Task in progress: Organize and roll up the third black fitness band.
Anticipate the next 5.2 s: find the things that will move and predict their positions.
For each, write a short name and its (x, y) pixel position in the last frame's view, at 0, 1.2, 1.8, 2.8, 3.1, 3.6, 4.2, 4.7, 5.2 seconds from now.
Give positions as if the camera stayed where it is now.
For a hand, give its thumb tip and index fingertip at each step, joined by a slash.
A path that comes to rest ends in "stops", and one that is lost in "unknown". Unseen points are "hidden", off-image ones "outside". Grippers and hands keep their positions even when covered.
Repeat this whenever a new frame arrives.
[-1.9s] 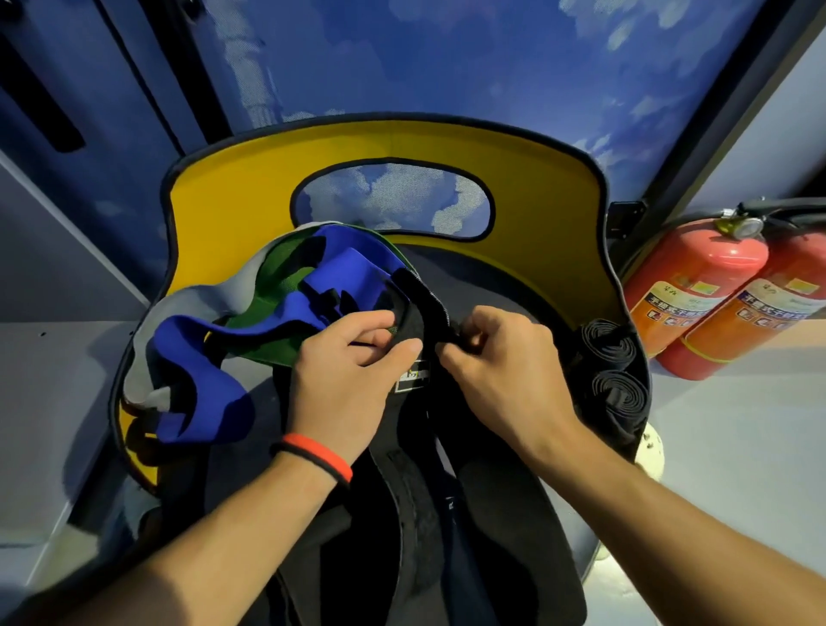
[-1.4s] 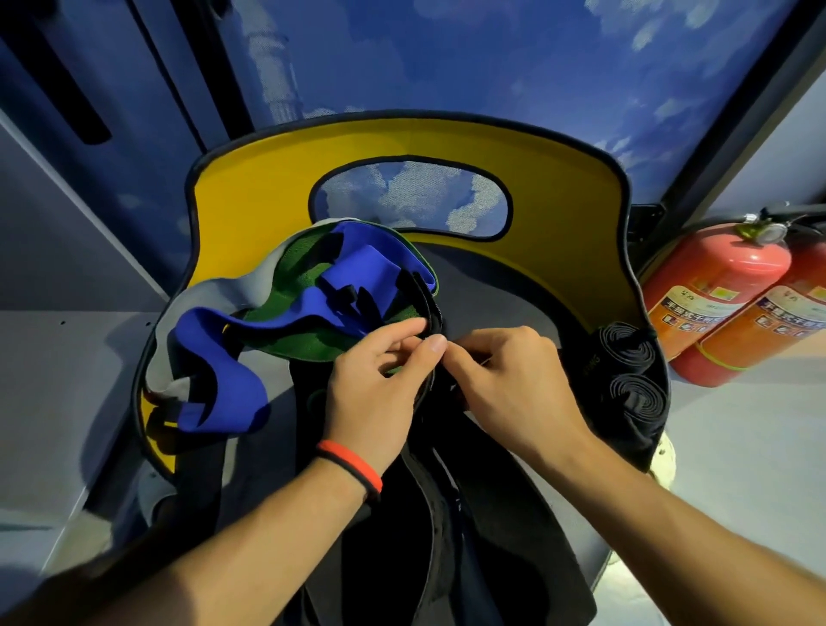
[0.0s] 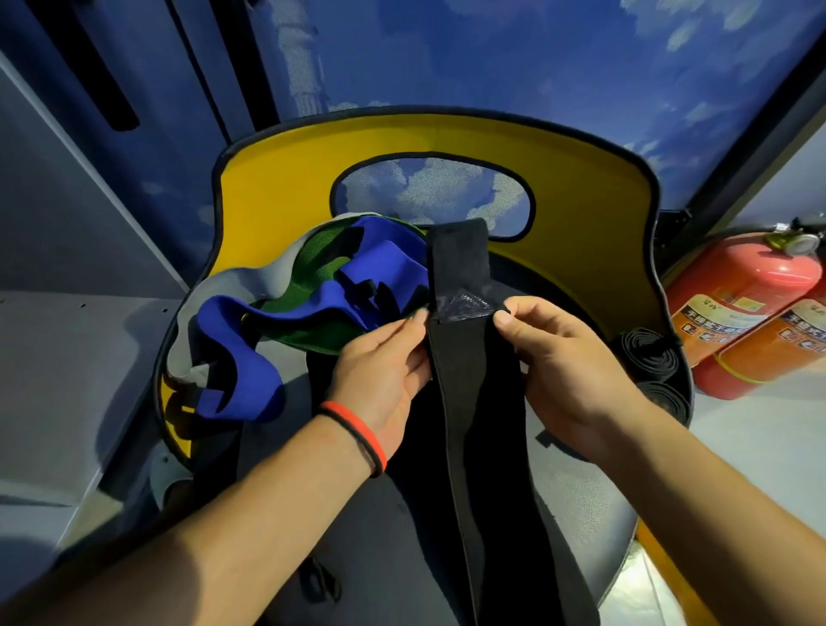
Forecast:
black fitness band: (480, 426) (498, 424) (490, 383) (500, 398) (508, 419) (505, 411) (487, 381) (492, 415) (489, 449)
left hand: (425, 315)/(440, 308) (463, 320)/(453, 293) (480, 262)/(470, 253) (491, 402)/(493, 384) (495, 478)/(488, 411) (511, 477)/(494, 420) (480, 444)/(478, 396) (450, 517)/(468, 473) (459, 620)/(472, 565)
right hand: (492, 319)/(498, 320) (525, 303)/(534, 314) (464, 334)/(506, 308) (490, 433)/(515, 379) (512, 495)/(534, 435) (510, 475)/(519, 421) (495, 457)/(499, 411) (518, 499)/(537, 509) (508, 596)/(493, 588)

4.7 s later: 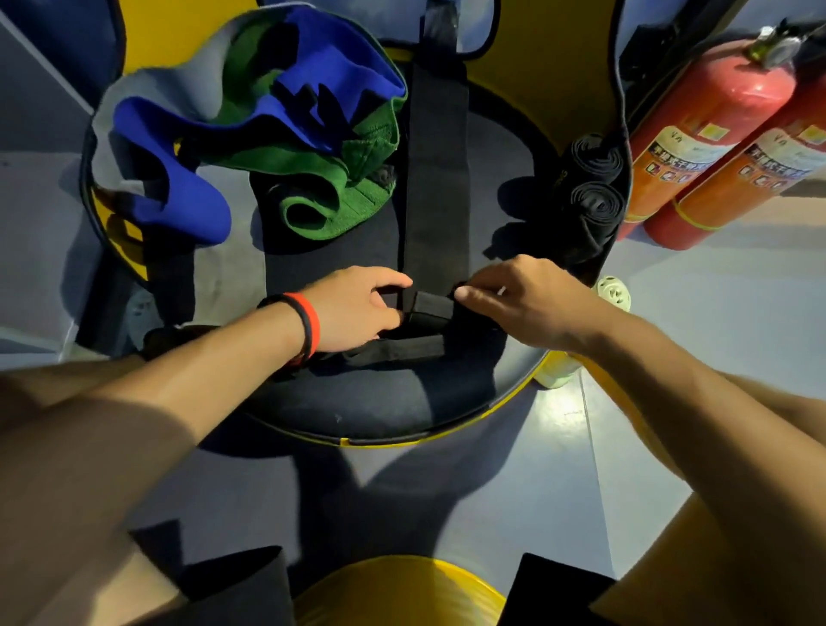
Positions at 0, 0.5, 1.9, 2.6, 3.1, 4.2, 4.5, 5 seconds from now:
black fitness band: (436, 219) (431, 248) (429, 241) (430, 238) (430, 228) (431, 214) stops
left hand: (397, 313)/(415, 281) (402, 382)/(415, 346) (407, 380)/(414, 363) (398, 356)/(397, 359) (406, 348)/(410, 342) (404, 297)/(391, 307) (405, 293)/(405, 284) (399, 292)/(411, 288)
right hand: (456, 289)/(475, 304) (443, 363)/(433, 362) (460, 369)/(444, 358) (463, 383)/(458, 362) (447, 349)/(445, 349) (453, 344)/(450, 312) (452, 335)/(445, 301) (457, 332)/(449, 296)

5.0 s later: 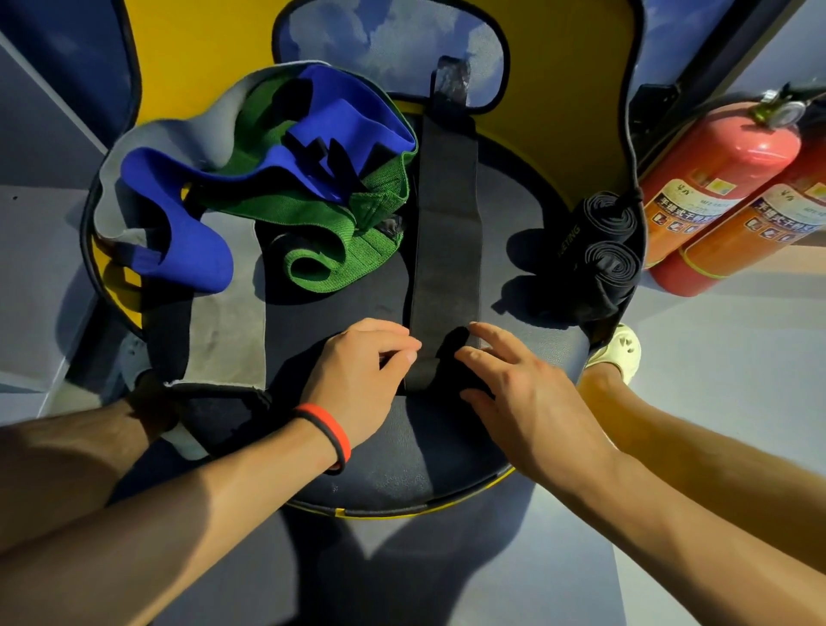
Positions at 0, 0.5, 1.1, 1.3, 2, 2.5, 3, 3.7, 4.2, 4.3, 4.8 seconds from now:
black fitness band: (445, 265) (449, 261) (459, 276) (460, 278) (459, 266) (458, 260) (454, 274) (451, 274) (452, 271) (453, 277) (458, 305)
left hand: (405, 348)/(418, 343) (431, 369)/(414, 347) (440, 358)/(426, 355) (444, 354)/(422, 367) (451, 363)/(425, 339) (445, 337)/(425, 328) (442, 353)/(421, 345) (432, 328)/(422, 340) (436, 311)/(416, 293) (439, 325)/(418, 308) (450, 361)/(421, 354)
right hand: (466, 392)/(458, 352) (465, 366)/(464, 343) (484, 387)/(475, 359) (478, 382)/(477, 359) (478, 348)/(489, 333) (479, 339)/(488, 330) (477, 388)/(476, 351) (474, 343)/(486, 329) (472, 366)/(476, 320) (471, 368)/(476, 330) (475, 407)/(487, 360)

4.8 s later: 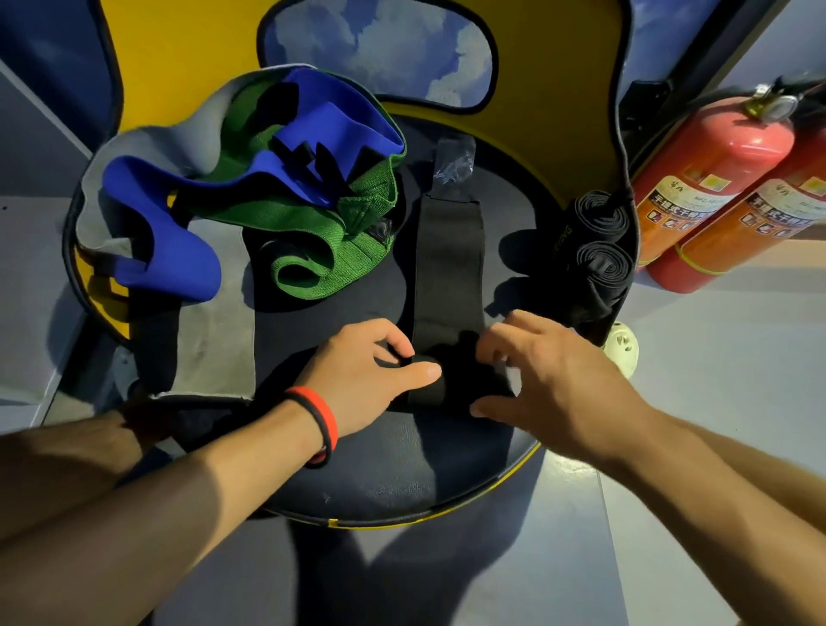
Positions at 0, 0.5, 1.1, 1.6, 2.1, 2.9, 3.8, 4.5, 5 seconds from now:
black fitness band: (448, 310) (447, 306) (448, 292) (441, 275) (442, 308) (438, 324) (435, 346) (439, 334) (439, 325)
left hand: (441, 367)/(412, 360) (422, 328)/(412, 330) (395, 320)/(410, 323) (439, 307)/(419, 290) (442, 320)/(385, 351) (437, 318)/(388, 358) (429, 306)/(420, 290) (417, 304)/(434, 266) (436, 359)/(428, 331)
right hand: (467, 414)/(479, 365) (463, 403)/(452, 353) (464, 338)/(465, 321) (453, 288)/(487, 299) (451, 342)/(487, 356) (443, 364)/(459, 335) (463, 424)/(450, 363) (448, 389)/(433, 321) (450, 368)/(455, 319)

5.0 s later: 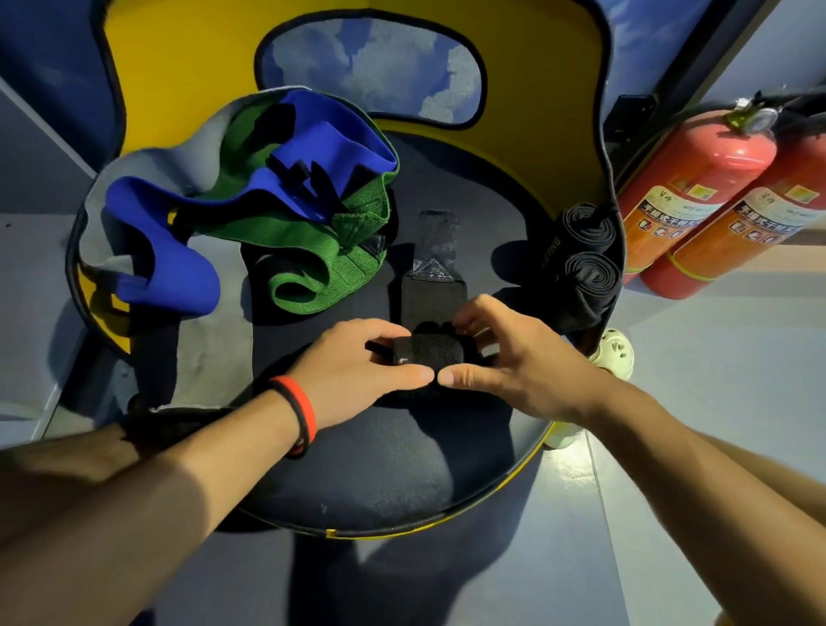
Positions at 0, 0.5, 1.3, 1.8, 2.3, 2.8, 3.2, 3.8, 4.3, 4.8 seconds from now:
black fitness band: (432, 336) (427, 331) (442, 362) (436, 343) (442, 395) (444, 390) (447, 361) (438, 328) (450, 310) (432, 314)
left hand: (430, 369)/(422, 342) (430, 302)/(405, 328) (434, 394)/(422, 354) (437, 309)/(403, 344) (433, 410)/(422, 370) (440, 368)/(423, 363) (436, 324)/(417, 330) (437, 291)/(415, 294) (439, 279)/(451, 272) (427, 352)/(424, 244)
right hand: (443, 377)/(448, 330) (442, 319)/(462, 341) (460, 368)/(477, 383) (441, 378)/(456, 316) (448, 413)/(450, 389) (446, 421)/(458, 359) (450, 400)/(457, 327) (440, 354)/(447, 308) (444, 329)/(443, 271) (464, 316)/(443, 280)

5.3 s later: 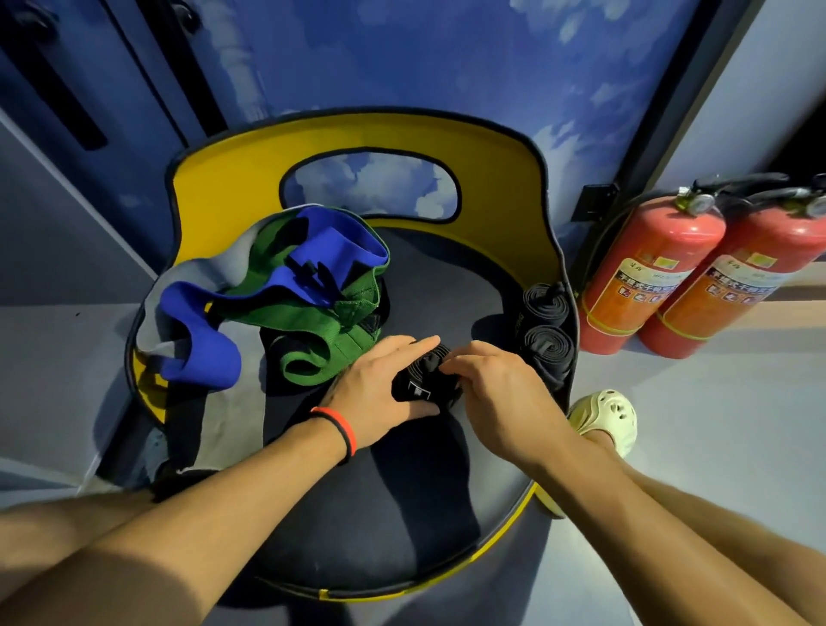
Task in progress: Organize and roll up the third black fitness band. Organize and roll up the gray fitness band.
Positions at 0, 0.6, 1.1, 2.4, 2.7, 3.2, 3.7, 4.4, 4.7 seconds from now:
black fitness band: (429, 377) (495, 268) (533, 273) (523, 272) stops
gray fitness band: (236, 400) (236, 400) (236, 400) (236, 400) (236, 400) (290, 423) (367, 369) (391, 406) (393, 397)
blue fitness band: (284, 279) (284, 279) (284, 279) (268, 280) (270, 277) (269, 278) (271, 260) (260, 264) (252, 262)
green fitness band: (316, 323) (316, 323) (316, 323) (316, 323) (316, 323) (355, 329) (327, 305) (268, 299) (255, 291)
left hand: (436, 406)/(436, 335) (502, 297)/(483, 250) (493, 292)/(514, 245) (163, 283)/(172, 277) (209, 308)/(210, 291) (298, 382)/(330, 361) (259, 327)/(285, 320) (344, 327)/(396, 292) (323, 313)/(342, 293)
right hand: (466, 378)/(440, 362) (501, 364)/(515, 343) (500, 364)/(515, 355) (271, 342)/(276, 342) (207, 435)/(240, 403) (300, 429)/(300, 436) (430, 410)/(418, 410) (359, 376)/(351, 338) (383, 357)/(378, 353)

